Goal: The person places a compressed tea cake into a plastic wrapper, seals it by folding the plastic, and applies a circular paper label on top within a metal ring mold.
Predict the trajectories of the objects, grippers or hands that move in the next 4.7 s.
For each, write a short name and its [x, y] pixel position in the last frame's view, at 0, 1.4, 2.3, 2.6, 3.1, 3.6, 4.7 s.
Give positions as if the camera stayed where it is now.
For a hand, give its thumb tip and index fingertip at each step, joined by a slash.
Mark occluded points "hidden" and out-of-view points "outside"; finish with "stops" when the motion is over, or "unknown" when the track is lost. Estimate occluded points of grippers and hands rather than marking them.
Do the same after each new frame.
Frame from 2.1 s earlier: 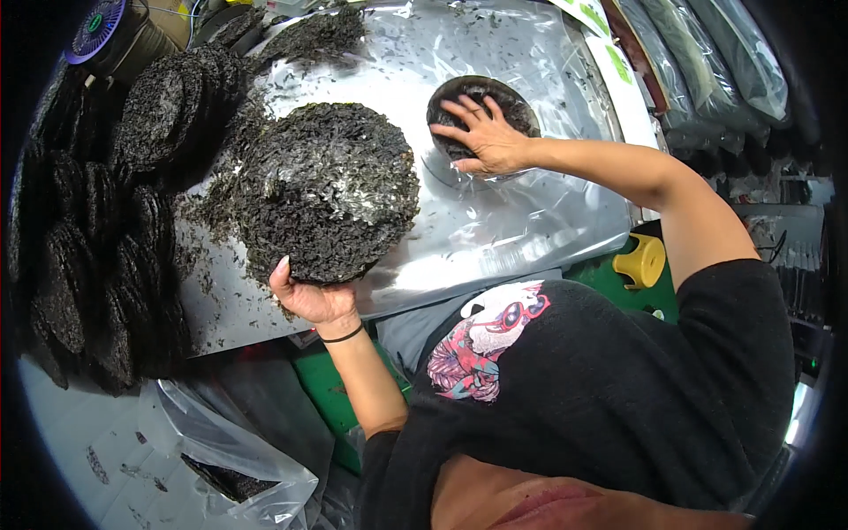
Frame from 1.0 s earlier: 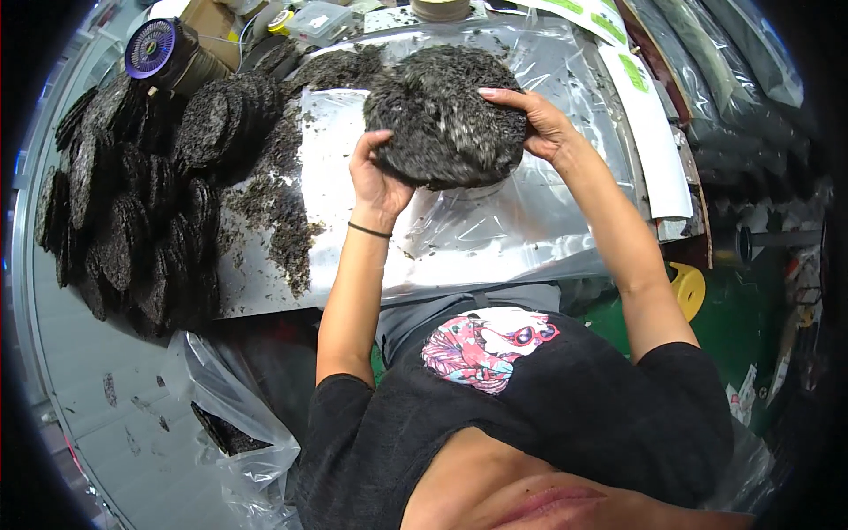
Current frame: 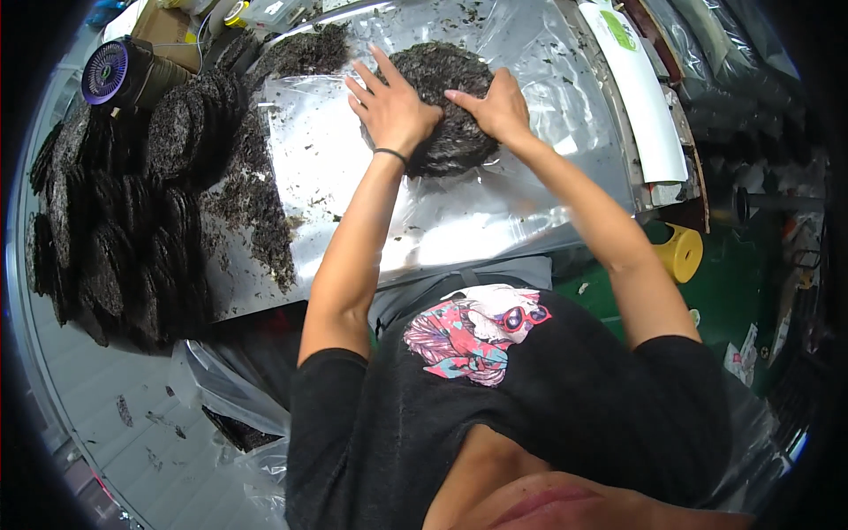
round dried seaweed cake: [437, 106] [429, 121] [416, 118] [415, 137] [426, 141] [420, 143] [416, 147]
clear plastic wrapper sheet: [450, 185] [450, 185] [419, 151] [404, 151] [428, 134] [410, 133] [411, 147]
left hand: [434, 105]/[369, 50] [423, 147]/[442, 122] [382, 158]/[405, 158] [417, 230]/[361, 182] [412, 158]/[404, 156] [421, 163]/[417, 163] [401, 163]/[407, 122]
right hand: [450, 95]/[493, 83] [480, 172]/[466, 216] [438, 143]/[441, 140] [428, 159]/[433, 151] [495, 88]/[486, 93] [430, 146]/[424, 146] [431, 147]/[414, 130]

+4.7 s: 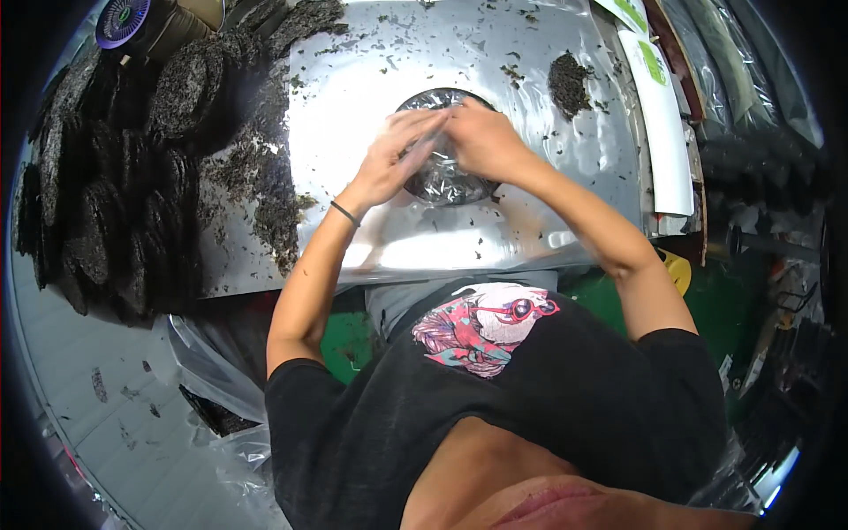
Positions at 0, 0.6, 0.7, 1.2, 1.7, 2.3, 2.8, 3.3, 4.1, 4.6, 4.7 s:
round dried seaweed cake: [447, 146] [455, 143] [449, 141] [449, 146] [449, 146] [449, 146] [449, 146] [449, 146] [449, 146] [449, 146] [495, 157]
metal ring mold: [448, 147] [448, 147] [448, 147] [448, 147] [448, 147] [448, 147] [448, 147] [448, 147] [444, 141] [498, 159] [502, 168]
clear plastic wrapper sheet: [444, 146] [455, 140] [450, 139] [448, 149] [448, 149] [448, 149] [448, 149] [448, 149] [448, 149] [570, 183] [589, 189]
round white and green label: [651, 62] [651, 62] [651, 62] [651, 62] [649, 52] [651, 51] [511, 87] [449, 140] [456, 142] [497, 140] [497, 140]
left hand: [432, 161]/[445, 119] [455, 177]/[458, 124] [455, 172]/[452, 128] [435, 169]/[439, 148] [438, 168]/[441, 147] [443, 169]/[444, 133] [451, 156]/[432, 107] [431, 161]/[390, 99] [392, 122]/[385, 131] [463, 120]/[476, 98] [437, 131]/[466, 95]
right hand: [460, 148]/[446, 128] [464, 156]/[473, 144] [452, 141]/[467, 142] [628, 73]/[632, 61] [640, 59]/[646, 67] [642, 57]/[651, 68] [530, 149]/[536, 113] [447, 118]/[464, 81] [407, 153]/[407, 113] [422, 146]/[417, 124] [414, 159]/[411, 143]

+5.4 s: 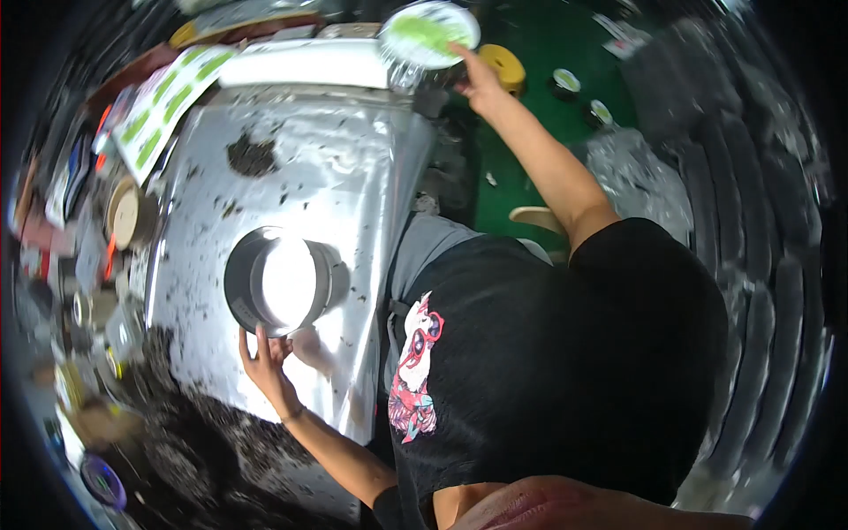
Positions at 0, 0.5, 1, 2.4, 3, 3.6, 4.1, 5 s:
metal ring mold: [277, 281] [271, 268] [255, 256] [243, 260] [243, 260] [243, 260] [178, 258] [332, 348]
clear plastic wrapper sheet: [298, 199] [298, 199] [318, 296] [328, 282] [273, 263] [281, 259] [253, 271] [282, 269]
left hand: [264, 334]/[252, 325] [367, 381]/[343, 374] [374, 376]/[360, 365] [321, 356]/[319, 360] [174, 309]/[158, 308] [134, 324]/[124, 312] [313, 366]/[300, 359] [215, 363]/[217, 356]
right hand: [446, 47]/[446, 56] [326, 289]/[308, 264] [306, 274]/[275, 241] [255, 149]/[262, 138] [207, 158]/[199, 156] [194, 164]/[195, 142] [156, 300]/[134, 290] [380, 327]/[352, 304]

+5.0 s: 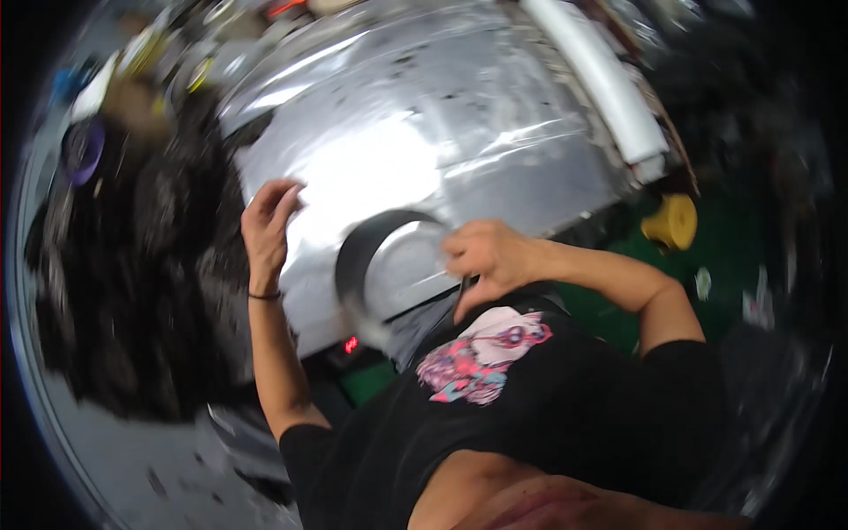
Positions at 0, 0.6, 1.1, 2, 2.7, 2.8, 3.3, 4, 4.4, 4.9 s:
metal ring mold: [400, 278] [346, 120] stops
tan cardboard disc: [322, 3] [322, 3] outside [345, 110] [345, 110] [345, 110] [345, 110] hidden hidden hidden
round dried seaweed cake: [170, 212] [170, 212] [170, 212] [152, 223] [119, 290] [155, 290] [231, 267] [284, 264] [285, 196] [258, 186]
thin dried seaweed disc: hidden hidden hidden hidden hidden hidden hidden [352, 107] [388, 106] [379, 115]
left hand: [293, 191]/[299, 187] [389, 242]/[356, 205] [306, 300]/[298, 284] [184, 228]/[141, 212] [137, 311]/[122, 317] [170, 334]/[165, 312] [255, 311]/[245, 289] [283, 313]/[279, 285] [284, 248]/[284, 224] [249, 246]/[253, 230]
right hand: [466, 309]/[465, 272] [355, 84]/[383, 78] [326, 14]/outside [197, 187]/[206, 201] [185, 249]/[188, 238] [194, 301]/[183, 248] [293, 286]/[259, 259] [340, 119]/[317, 84] [382, 153]/[346, 126] [353, 120]/[360, 107]

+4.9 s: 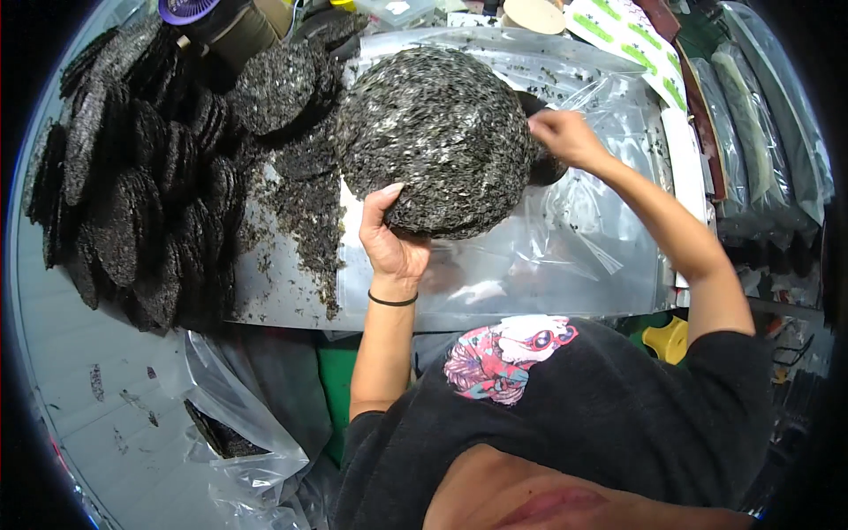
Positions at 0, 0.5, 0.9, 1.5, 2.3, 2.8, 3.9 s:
round dried seaweed cake: [433, 143] [561, 145] [532, 141] [506, 149] [576, 138] [531, 133] [520, 138]
left hand: [382, 190]/[398, 178] [491, 157]/[501, 146] [501, 166]/[489, 136] [463, 179]/[456, 155] [554, 167]/[523, 131] [504, 136]/[459, 116] [538, 163]/[532, 139]
right hand: [521, 138]/[526, 128] [601, 126]/[610, 112] [564, 119]/[562, 120] outside [614, 138]/[607, 136] [551, 131]/[555, 135] [542, 142]/[564, 113]

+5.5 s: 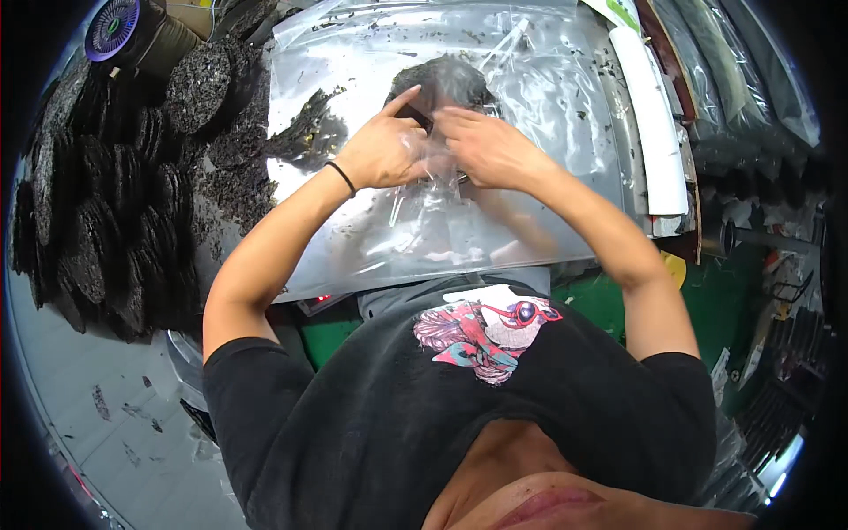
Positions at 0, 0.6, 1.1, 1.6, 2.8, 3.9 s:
clear plastic wrapper sheet: [441, 159] [439, 152] [457, 133] [437, 123] [444, 147] [431, 141]
round dried seaweed cake: [441, 103] [445, 122] [438, 134] [438, 136] [446, 146] [428, 142]
left hand: [432, 157]/[422, 153] [428, 291]/[410, 242] [443, 148]/[439, 135] [463, 162]/[436, 152] [430, 156]/[432, 95] [422, 163]/[424, 138]
right hand: [459, 151]/[450, 140] [455, 171]/[466, 168] [526, 117]/[539, 109] [446, 129]/[452, 133] [461, 146]/[463, 143] [667, 179]/[671, 177]

